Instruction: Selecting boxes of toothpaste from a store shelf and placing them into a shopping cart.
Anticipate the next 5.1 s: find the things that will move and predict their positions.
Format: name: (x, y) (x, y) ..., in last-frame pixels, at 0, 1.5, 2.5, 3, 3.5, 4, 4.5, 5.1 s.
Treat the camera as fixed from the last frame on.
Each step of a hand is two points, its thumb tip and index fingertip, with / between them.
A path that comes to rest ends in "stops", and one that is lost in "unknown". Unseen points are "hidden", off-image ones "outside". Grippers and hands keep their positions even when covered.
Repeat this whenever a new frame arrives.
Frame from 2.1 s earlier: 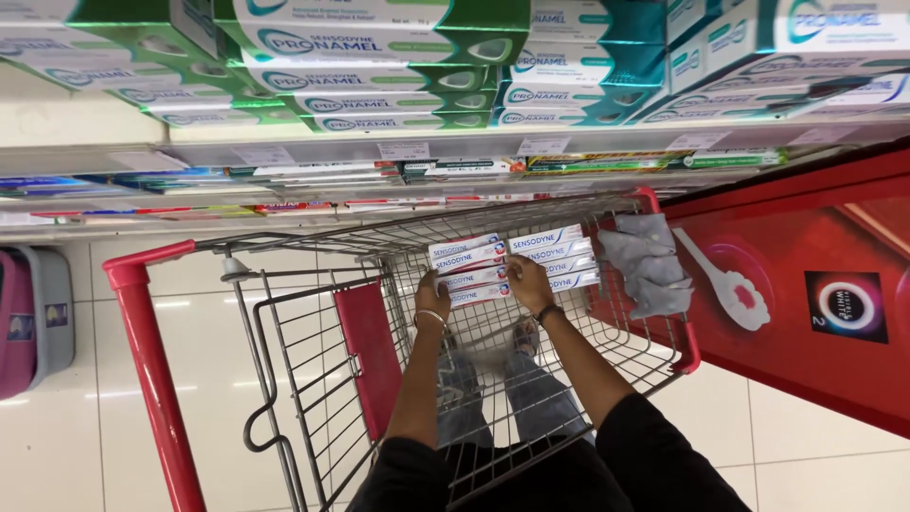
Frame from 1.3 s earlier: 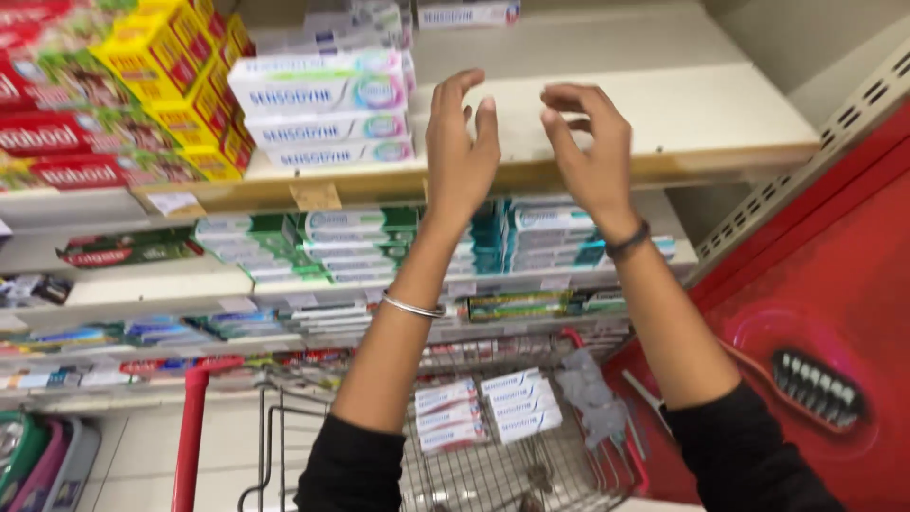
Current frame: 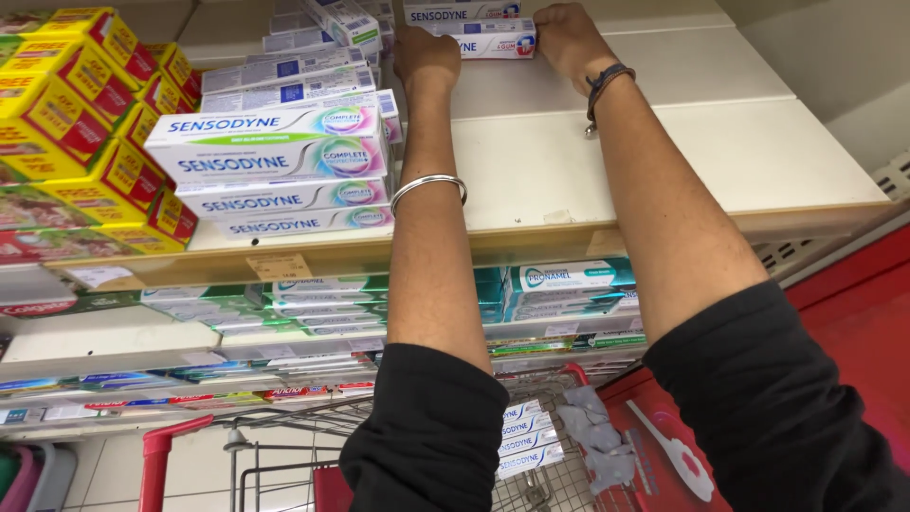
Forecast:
white and red Sensodyne toothpaste box: (483, 43) (461, 379) (434, 492) stops
white and red Sensodyne toothpaste box: (464, 13) hidden hidden hidden hidden (474, 42) (471, 39) (470, 51)
left hand: (440, 39)/(406, 30) (398, 436)/(378, 398) outside/(397, 504) (415, 467)/(410, 448) (469, 194)/(460, 159) (434, 26)/(419, 23) outside/(397, 15) outside/(396, 51)
right hand: (538, 37)/(521, 40) (537, 385)/(544, 342) (462, 496)/(467, 477) (472, 448)/(471, 427) (534, 217)/(538, 194) (531, 23)/(528, 36) outside/(536, 27) outside/(525, 25)

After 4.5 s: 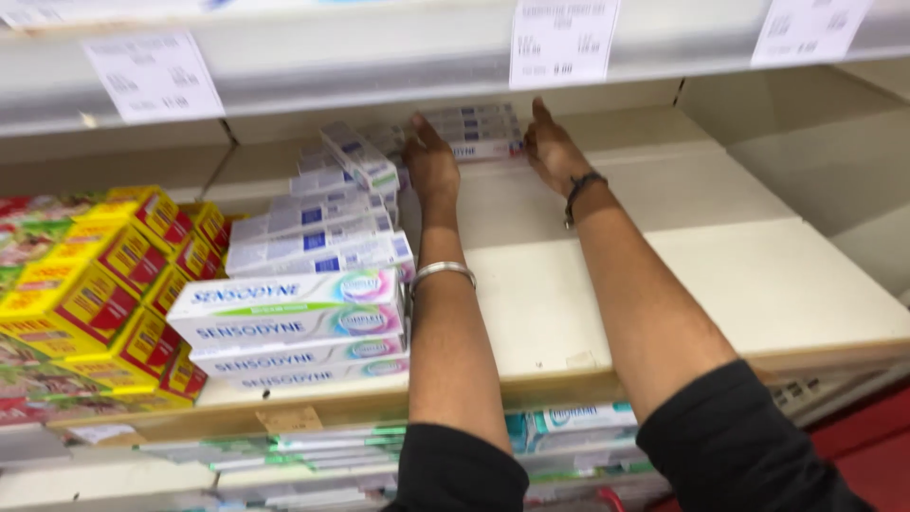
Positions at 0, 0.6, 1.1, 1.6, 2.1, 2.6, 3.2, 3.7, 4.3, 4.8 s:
white and red Sensodyne toothpaste box: (479, 148) (477, 157) (482, 167) (478, 164) (488, 171) (487, 181) (476, 184) (525, 247) (555, 357) outside
bunch of white and red Sensodyne boxes: (469, 122) (470, 127) (482, 148) (486, 151) (490, 153) (488, 157) (478, 166) (513, 195) (516, 230) hidden
left hand: (416, 111)/(414, 131) (414, 121)/(412, 159) (429, 147)/(428, 148) (433, 177)/(418, 170) (442, 134)/(429, 134) (439, 154)/(432, 150) (426, 110)/(406, 106) (426, 160)/(437, 181) (476, 280)/(432, 259) outside
right hand: (536, 101)/(536, 136) (547, 102)/(527, 135) (533, 104)/(515, 118) (527, 131)/(523, 139) (525, 114)/(508, 124) (535, 112)/(513, 130) (519, 130)/(504, 135) (619, 138)/(570, 178) (639, 247)/(620, 244) outside/(641, 496)

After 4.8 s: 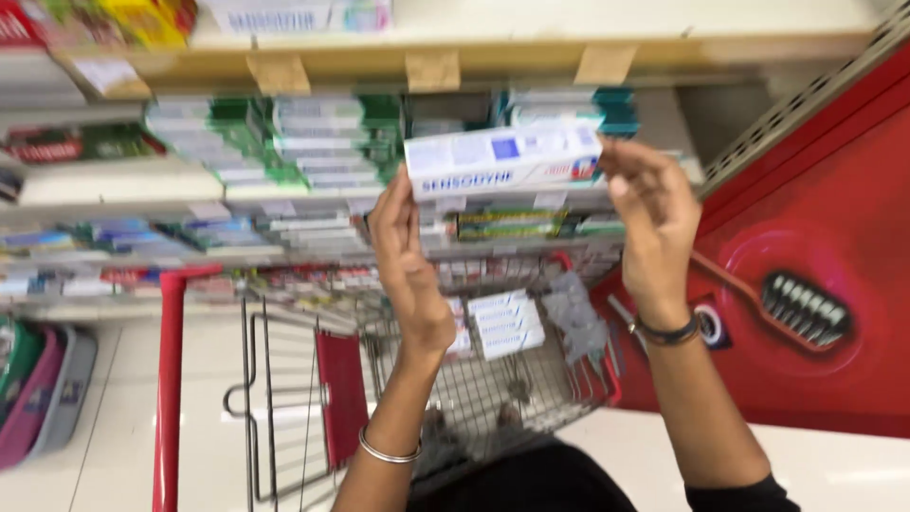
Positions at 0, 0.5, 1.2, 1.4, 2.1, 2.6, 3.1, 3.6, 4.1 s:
white and red Sensodyne toothpaste box: (505, 161) (444, 346) (438, 331) stops
bunch of white and red Sensodyne boxes: hidden hidden hidden hidden outside outside (528, 154) (441, 346) (435, 323)
left hand: (406, 261)/(401, 175) (393, 362)/(401, 354) (397, 338)/(404, 336) (404, 339)/(406, 335) (512, 57)/outside outside (471, 207)/(429, 143) (410, 350)/(397, 346) (411, 325)/(403, 327)
right hand: (613, 180)/(618, 149) (493, 349)/(489, 330) (479, 330)/(475, 321) (478, 340)/(473, 324) (613, 36)/outside outside (581, 198)/(614, 129) (469, 340)/(482, 332) (459, 319)/(466, 319)

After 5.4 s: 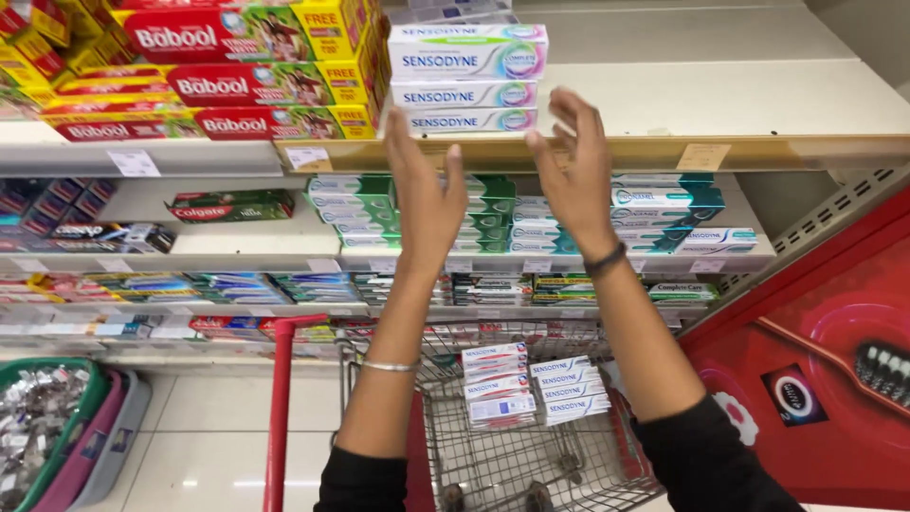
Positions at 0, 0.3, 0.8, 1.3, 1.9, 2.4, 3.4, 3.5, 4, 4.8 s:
stack of Sensodyne Complete boxes: (466, 65) (467, 68) (481, 67) (473, 260) (460, 473) (472, 494) hidden hidden (423, 480) (423, 480)
Sensodyne Complete toothpaste box: (471, 121) (471, 121) (471, 121) (471, 121) (471, 121) (471, 121) (471, 121) (471, 121) (471, 121) (460, 415)
left hand: (453, 148)/(397, 106) (471, 134)/(399, 102) (442, 114)/(401, 74) (427, 291)/(403, 257) (432, 448)/(429, 445) (460, 482)/(462, 464) (453, 420)/(448, 402) (457, 401)/(452, 378) (407, 143)/(362, 104) (428, 419)/(412, 395)
right hand: (532, 133)/(558, 95) (515, 82)/(550, 39) (543, 84)/(563, 50) (539, 277)/(548, 248) (475, 504)/(477, 502) outside (483, 402)/(476, 390) (496, 378)/(486, 362) (489, 121)/(528, 72) (493, 433)/(503, 413)

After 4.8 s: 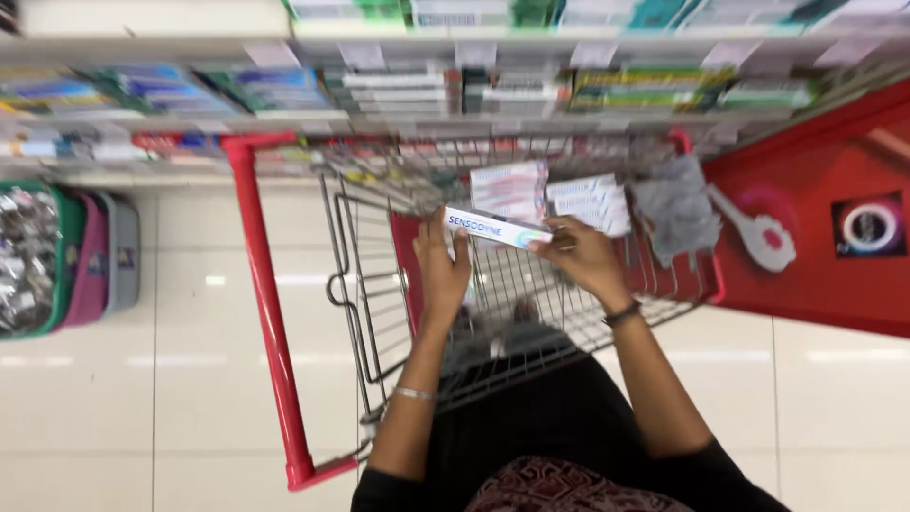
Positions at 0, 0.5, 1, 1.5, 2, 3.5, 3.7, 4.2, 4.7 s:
Sensodyne Complete toothpaste box: (498, 229) (475, 277) (474, 269) hidden hidden hidden hidden hidden hidden
left hand: (461, 232)/(441, 205) (462, 274)/(462, 242) (462, 266)/(472, 243) (474, 199)/(469, 167) outside (461, 300)/(442, 285) (456, 295)/(437, 296) (449, 277)/(443, 257) (468, 248)/(462, 242)
right hand: (533, 248)/(544, 225) (482, 306)/(486, 305) (485, 292)/(482, 286) (511, 185)/(505, 170) outside (509, 278)/(518, 254) (488, 288)/(499, 274) (486, 288)/(495, 266) (478, 242)/(476, 235)

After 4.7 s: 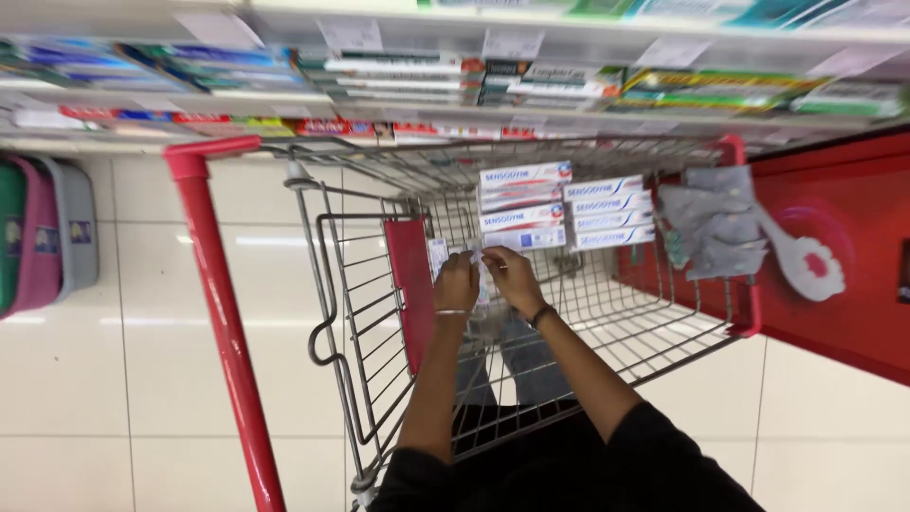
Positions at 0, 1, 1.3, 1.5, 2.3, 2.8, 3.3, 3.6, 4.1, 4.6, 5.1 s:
Sensodyne Complete toothpaste box: hidden hidden hidden hidden outside hidden hidden (731, 178) (470, 278) (448, 273) (467, 343)
left hand: (474, 266)/(467, 259) outside unknown

